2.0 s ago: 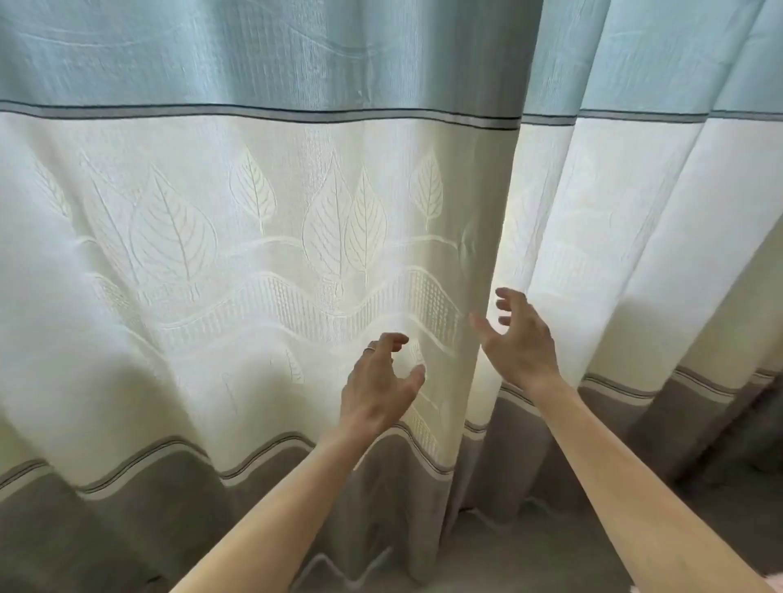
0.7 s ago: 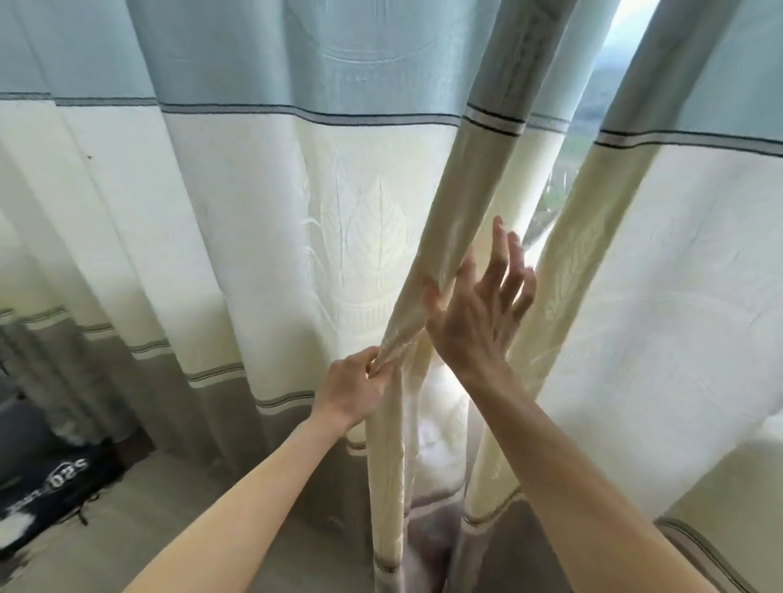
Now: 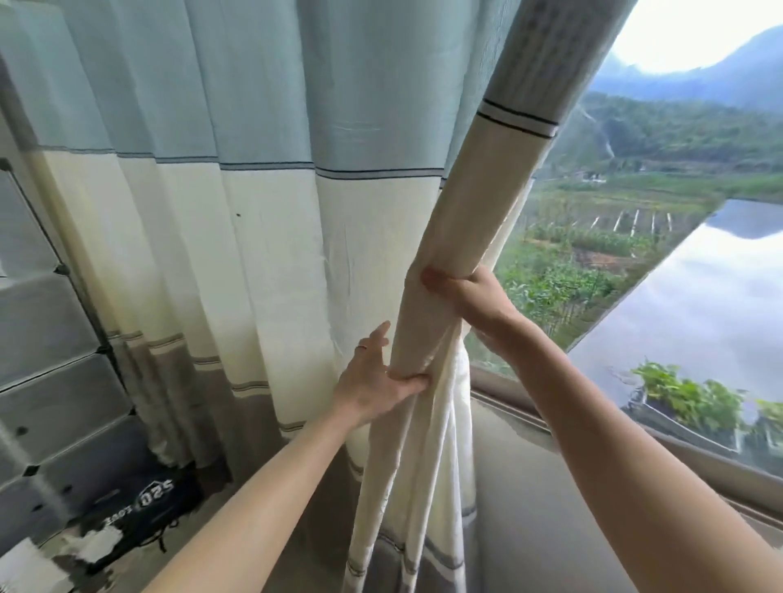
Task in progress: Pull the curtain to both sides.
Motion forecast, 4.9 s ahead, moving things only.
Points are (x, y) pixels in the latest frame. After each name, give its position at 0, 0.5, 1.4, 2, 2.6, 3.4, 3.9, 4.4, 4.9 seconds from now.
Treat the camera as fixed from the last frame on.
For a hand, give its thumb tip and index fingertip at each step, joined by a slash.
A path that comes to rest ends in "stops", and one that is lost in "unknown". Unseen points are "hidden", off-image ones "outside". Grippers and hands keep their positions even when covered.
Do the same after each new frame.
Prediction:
blue, cream and grey striped curtain: (318, 269) (267, 227) (183, 188) (138, 186) (102, 176) (69, 166) (65, 171) (61, 175) (77, 177)
left hand: (432, 377)/(388, 317) (346, 294)/(337, 290) (215, 239)/(201, 240) (170, 222)/(159, 219) (125, 206)/(117, 206) (82, 195)/(73, 189) unknown
right hand: (425, 279)/(426, 273) (354, 217)/(353, 227) (211, 184)/(214, 186) (163, 180)/(169, 184) (114, 170)/(120, 172) (67, 160)/(70, 162) unknown

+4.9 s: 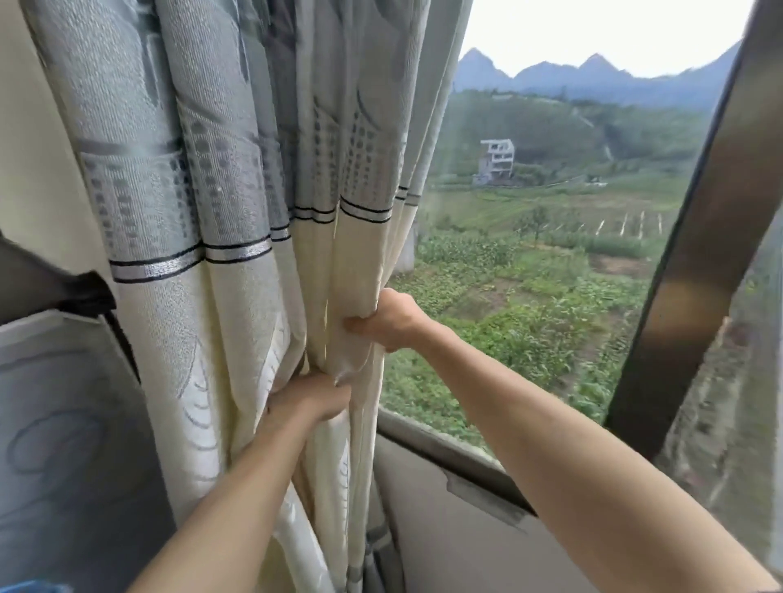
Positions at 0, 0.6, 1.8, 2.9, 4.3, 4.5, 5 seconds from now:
blue, cream and grey striped curtain: (269, 293) (420, 328) hidden hidden hidden hidden hidden
left hand: (352, 373)/(333, 376) (579, 494)/(545, 524) unknown
right hand: (343, 324)/(358, 319) (764, 457)/(752, 426) unknown

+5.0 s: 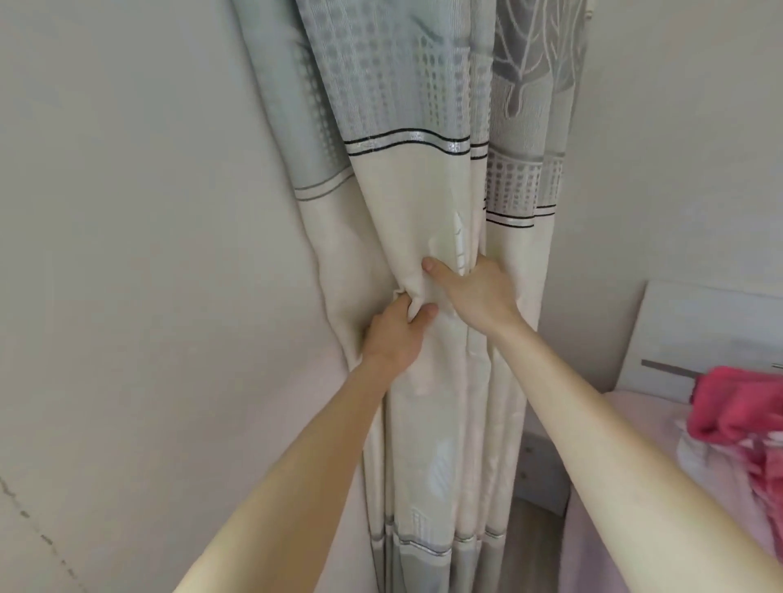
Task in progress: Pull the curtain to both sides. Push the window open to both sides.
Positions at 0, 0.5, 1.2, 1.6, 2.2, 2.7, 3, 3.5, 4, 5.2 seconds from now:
blue, cream and grey striped curtain: (428, 269) (457, 298) hidden hidden hidden hidden hidden hidden hidden hidden
left hand: (431, 302)/(428, 302) (376, 396)/(354, 413) unknown
right hand: (427, 258)/(438, 259) (371, 329)/(392, 315) unknown

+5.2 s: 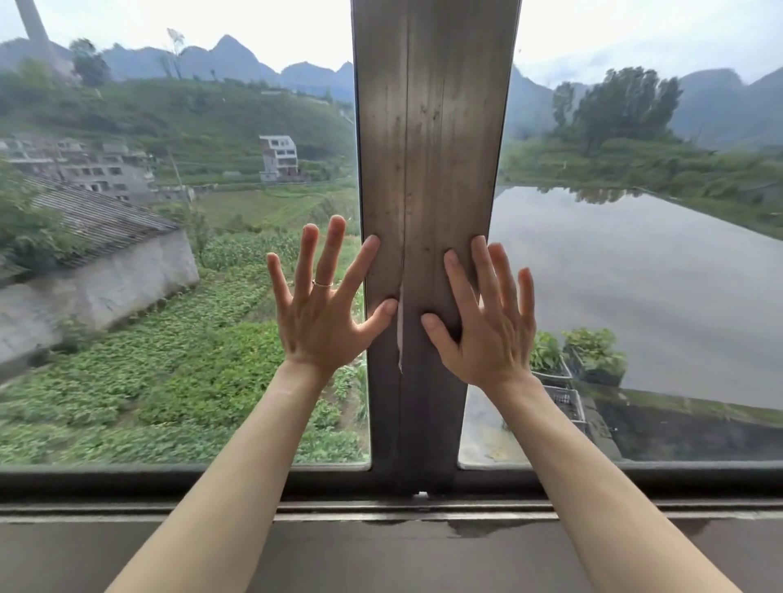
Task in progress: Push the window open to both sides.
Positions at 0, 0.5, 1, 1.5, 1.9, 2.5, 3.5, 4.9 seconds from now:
brown-framed sliding window pane: (184, 232) (153, 215) (52, 205) (50, 223) (32, 208) outside outside outside
brown-framed sliding window pane: (642, 232) (695, 229) (776, 221) stops
left hand: (390, 292)/(369, 235) (359, 293)/(336, 233) (387, 334)/(303, 282) (389, 376)/(306, 308) (359, 376)/(272, 307) (229, 372)/(134, 308) outside outside
right hand: (432, 304)/(455, 249) (470, 301)/(486, 249) (396, 276)/(392, 253) (366, 258)/(375, 236) (331, 259)/(329, 240) (177, 261)/(181, 238) outside outside

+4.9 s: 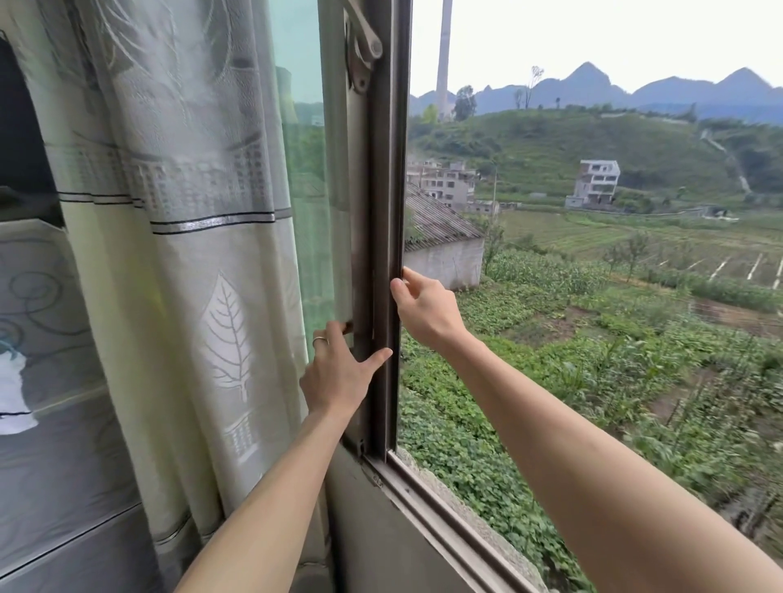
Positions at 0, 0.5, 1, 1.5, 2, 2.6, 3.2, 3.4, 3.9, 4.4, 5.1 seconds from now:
brown-framed sliding window pane: (324, 220) (325, 221) (360, 279) hidden hidden hidden hidden hidden hidden hidden hidden
left hand: (388, 346)/(341, 332) (378, 343)/(338, 331) (708, 445)/(692, 382) unknown
right hand: (396, 281)/(397, 270) (398, 292)/(393, 273) (769, 494)/(740, 444) unknown

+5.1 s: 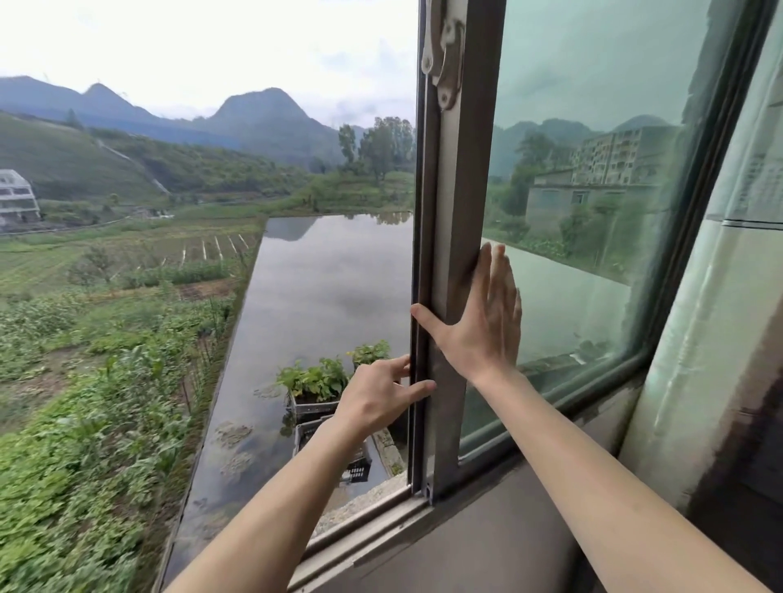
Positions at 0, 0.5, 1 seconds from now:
left hand: (438, 382)/(426, 358) (455, 387)/(438, 349) (447, 385)/(415, 350)

